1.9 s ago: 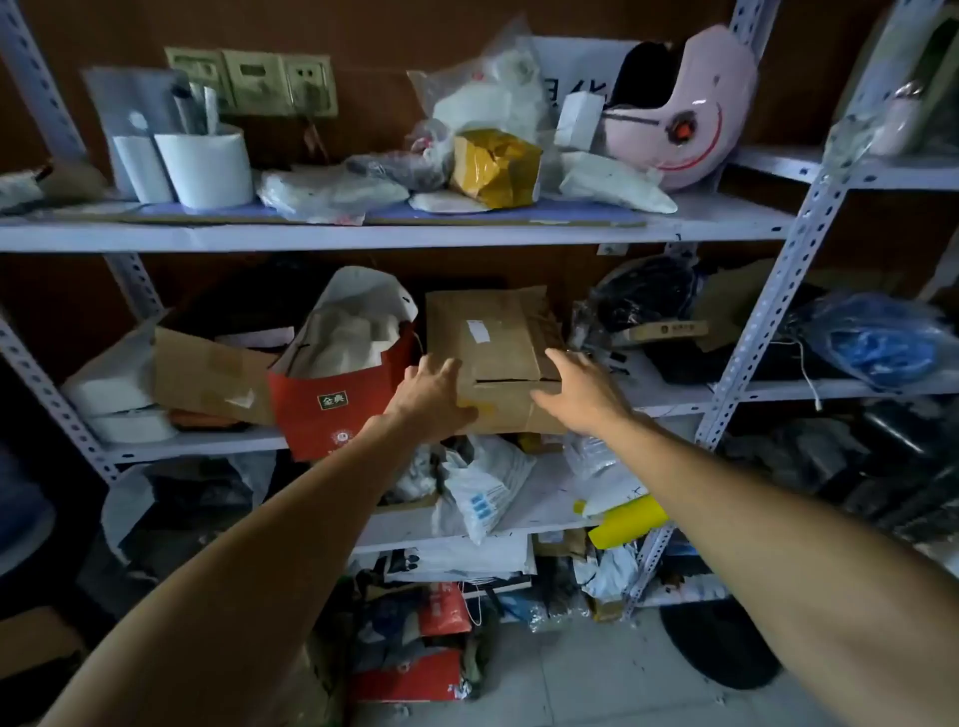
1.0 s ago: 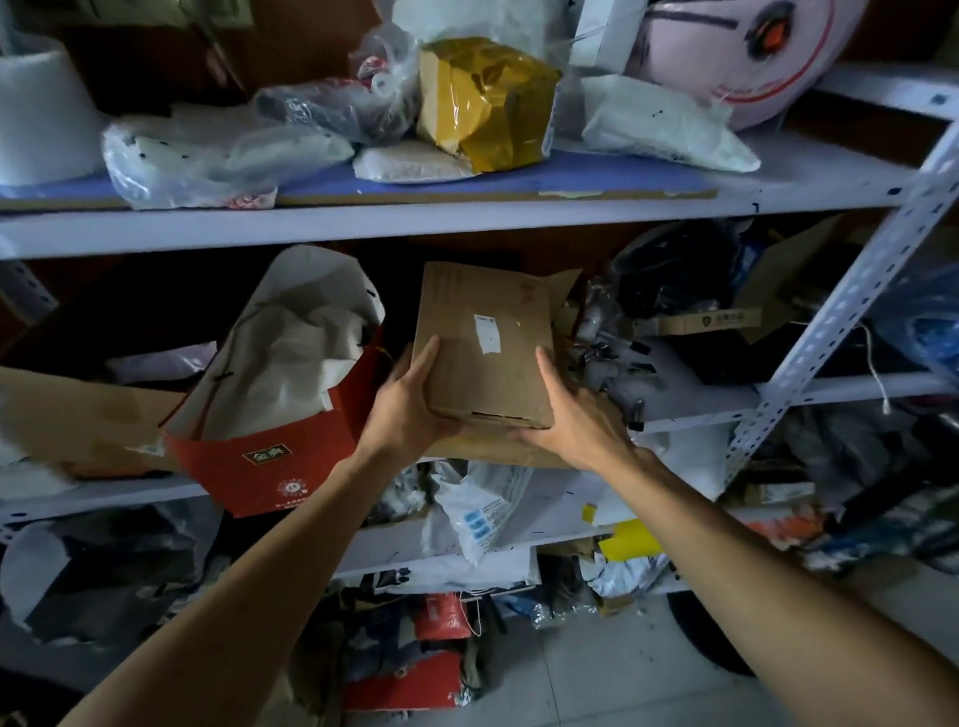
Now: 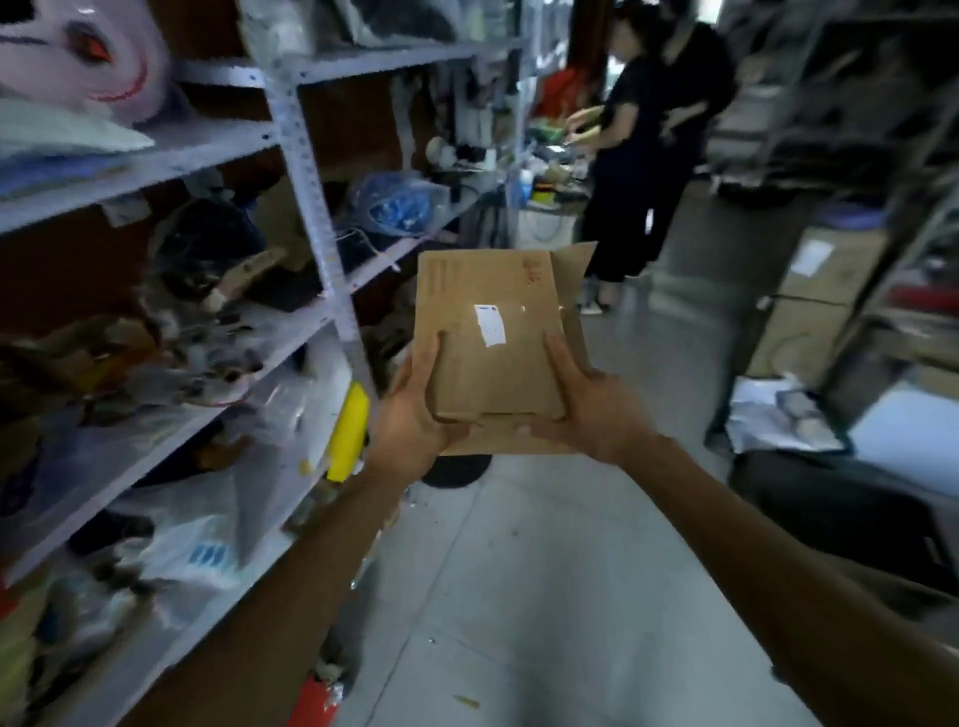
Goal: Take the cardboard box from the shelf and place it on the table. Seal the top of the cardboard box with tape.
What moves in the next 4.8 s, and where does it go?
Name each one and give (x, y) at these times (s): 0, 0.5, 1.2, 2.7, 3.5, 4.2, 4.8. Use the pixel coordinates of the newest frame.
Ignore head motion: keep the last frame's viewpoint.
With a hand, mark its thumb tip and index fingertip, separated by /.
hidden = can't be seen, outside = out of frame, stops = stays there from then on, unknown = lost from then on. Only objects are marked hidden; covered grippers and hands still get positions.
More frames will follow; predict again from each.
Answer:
brown cardboard box with white label: (494, 348) outside outside outside outside outside outside
left hand: (477, 422)/(434, 333) outside outside outside outside outside outside
right hand: (520, 426)/(553, 324) outside outside outside outside outside outside

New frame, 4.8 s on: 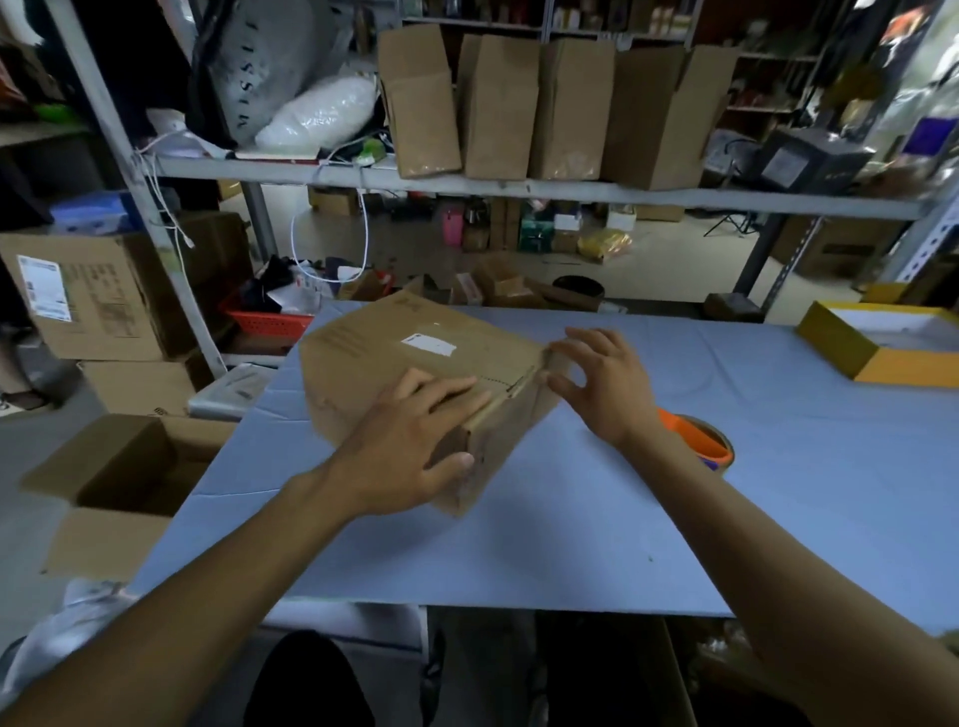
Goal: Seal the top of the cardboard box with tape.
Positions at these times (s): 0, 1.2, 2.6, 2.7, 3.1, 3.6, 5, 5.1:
brown cardboard box with white label: (423, 390) (432, 412) stops
blue and orange tape dispenser: (692, 442) (626, 382) (582, 334) (586, 336) (619, 343) (633, 346) (654, 405) (637, 408)
left hand: (475, 454)/(484, 388) (554, 340)/(557, 375) (522, 304)/(518, 296) (523, 308)/(517, 297) (502, 315)/(492, 305) (490, 320)/(484, 311) (540, 325)/(533, 333) (541, 325)/(532, 333)
right hand: (545, 377)/(552, 346) (670, 377)/(639, 346) (580, 309)/(581, 272) (580, 308)/(580, 275) (610, 311)/(605, 283) (617, 315)/(612, 289) (634, 378)/(629, 353) (616, 385)/(611, 360)

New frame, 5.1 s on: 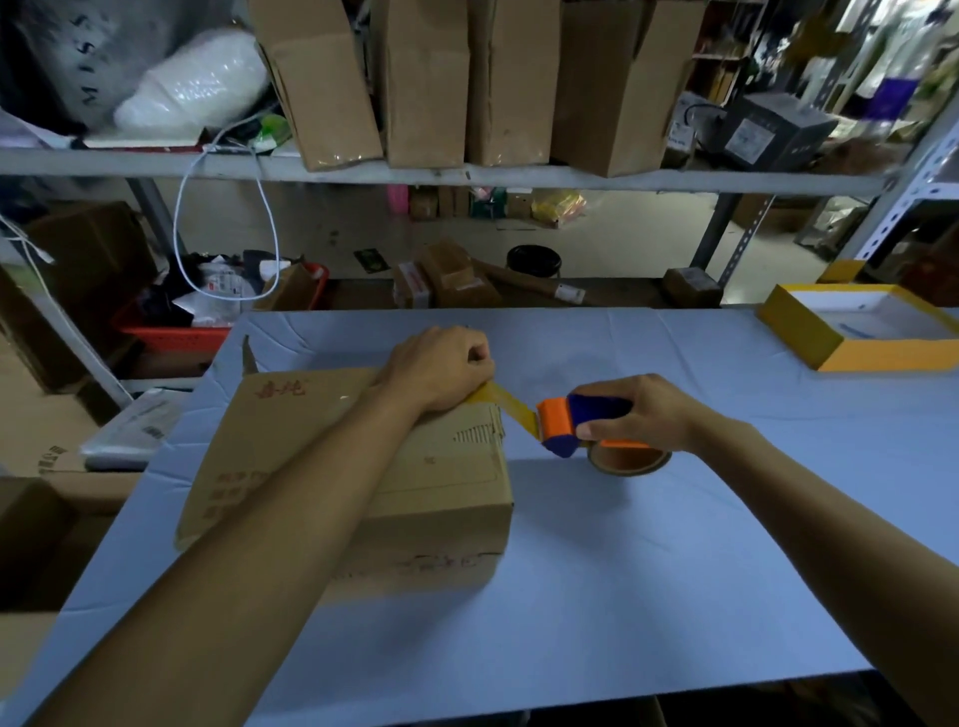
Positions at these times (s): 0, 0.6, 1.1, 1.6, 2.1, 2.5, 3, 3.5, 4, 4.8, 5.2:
blue and orange tape dispenser: (602, 429) (552, 442) (635, 398) (578, 404) (560, 407) (557, 419) (584, 423) (595, 416) (583, 430) (580, 439) (572, 445)
left hand: (490, 359)/(480, 368) (498, 380)/(486, 372) (490, 317)/(491, 335) (479, 346)/(498, 378) (476, 381)/(476, 390) (447, 386)/(444, 395) (409, 399)/(407, 409) (388, 400)/(387, 409) (398, 419)/(377, 377) (506, 388)/(511, 387) (506, 383)/(494, 403)
right hand: (579, 426)/(572, 389) (494, 460)/(511, 432) (613, 388)/(607, 336) (559, 390)/(555, 330) (542, 389)/(533, 330) (537, 401)/(526, 352) (580, 449)/(548, 365) (603, 432)/(572, 354) (588, 441)/(555, 368) (553, 418)/(547, 379) (555, 419)/(544, 381)

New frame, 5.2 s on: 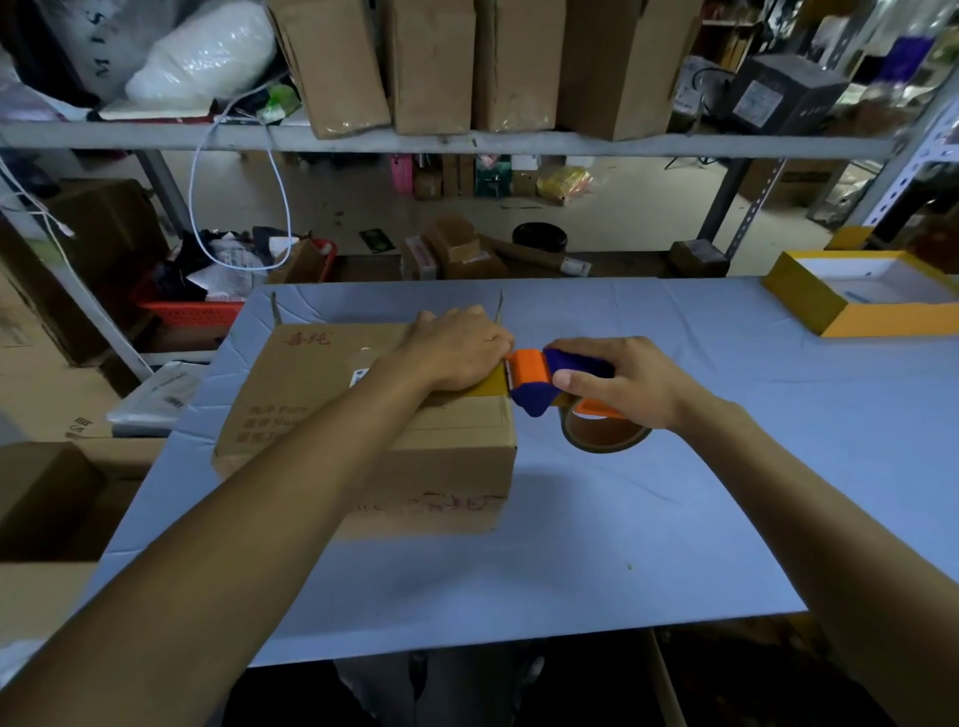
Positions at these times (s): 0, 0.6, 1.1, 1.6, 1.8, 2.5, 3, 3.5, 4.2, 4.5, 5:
brown cardboard box with white label: (375, 426) (375, 426) (375, 426) (375, 426) (375, 426) (372, 450) (350, 430) (351, 422) (360, 413) stops
blue and orange tape dispenser: (577, 394) (610, 416) (574, 408) (627, 396) (609, 388) (587, 441) stops
left hand: (513, 340)/(502, 360) (523, 353)/(500, 368) (520, 364)/(501, 366) (524, 338)/(522, 337) (526, 361)/(498, 322) (410, 510)/(429, 384) (286, 469)/(319, 403) (318, 452)/(300, 418) (312, 450)/(300, 417) (350, 461)/(304, 412) (389, 465)/(301, 425)
right hand: (560, 369)/(550, 337) (584, 397)/(574, 363) (535, 413)/(526, 379) (596, 381)/(592, 352) (598, 379)/(598, 346) (501, 367)/(476, 342) (342, 424)/(366, 424) (336, 463)/(351, 386) (330, 460)/(349, 389) (358, 469)/(362, 377) (384, 464)/(378, 370)

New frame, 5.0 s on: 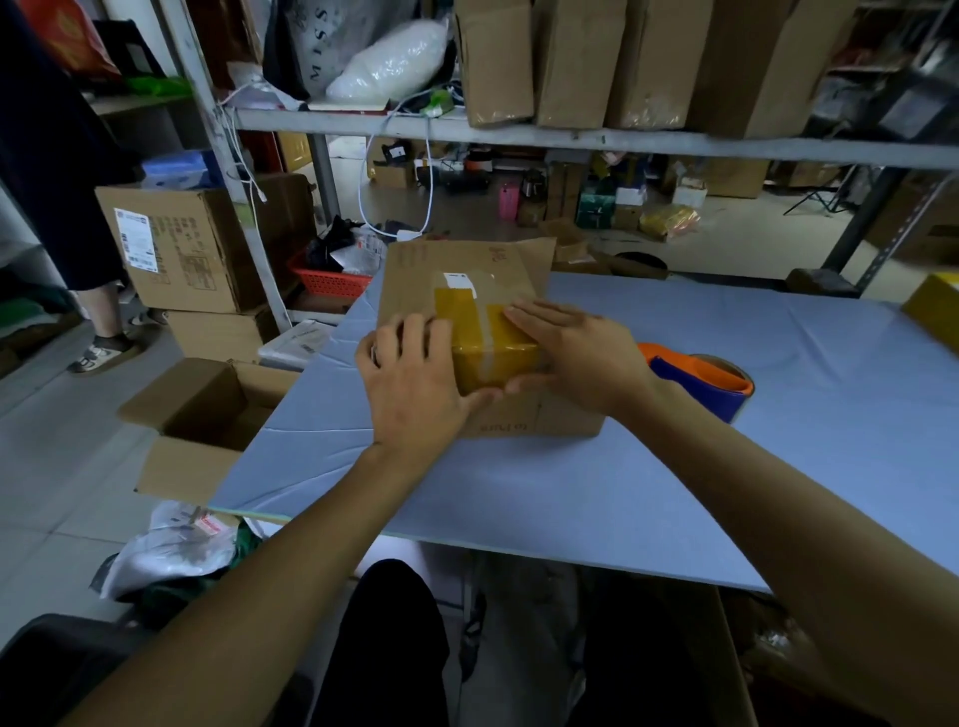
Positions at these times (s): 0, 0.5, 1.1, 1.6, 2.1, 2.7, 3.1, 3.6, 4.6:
brown cardboard box with white label: (479, 342) (479, 342) (479, 342) (479, 342) (489, 340) (487, 336) (455, 354) (468, 356) (494, 250)
left hand: (504, 380)/(439, 331) (489, 358)/(442, 324) (480, 349)/(486, 310) (471, 332)/(469, 330) (463, 341)/(460, 305) (470, 288)/(448, 253) (444, 297)/(387, 274) (428, 355)/(388, 307) (554, 297)/(499, 165)
right hand: (503, 374)/(506, 299) (506, 359)/(505, 300) (505, 351)/(497, 299) (514, 346)/(508, 328) (551, 344)/(548, 311) (524, 353)/(555, 315) (512, 362)/(553, 305) (580, 320)/(575, 300) (573, 238)/(599, 187)

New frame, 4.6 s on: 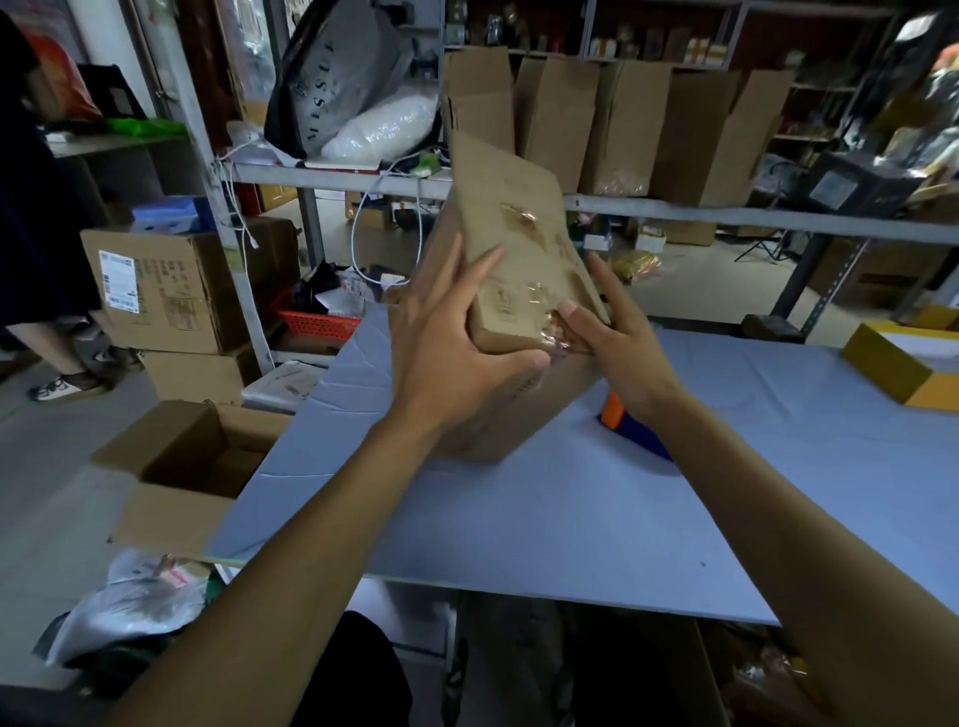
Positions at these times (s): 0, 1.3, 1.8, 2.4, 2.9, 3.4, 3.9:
brown cardboard box with white label: (498, 315) (512, 422) stops
blue and orange tape dispenser: (635, 426) (656, 413) (684, 367) (734, 338) (716, 341) (735, 365) (742, 393)
left hand: (549, 355)/(500, 242) (612, 372)/(554, 363) (618, 372)/(553, 366) (643, 313)/(649, 321) (624, 329)/(621, 328) (558, 324)/(554, 327) (561, 371)/(552, 378)
right hand: (562, 302)/(582, 256) (663, 406)/(654, 396) (695, 377)/(681, 347) (734, 331)/(698, 312) (675, 354)/(674, 296) (682, 390)/(688, 315) (701, 406)/(685, 349)

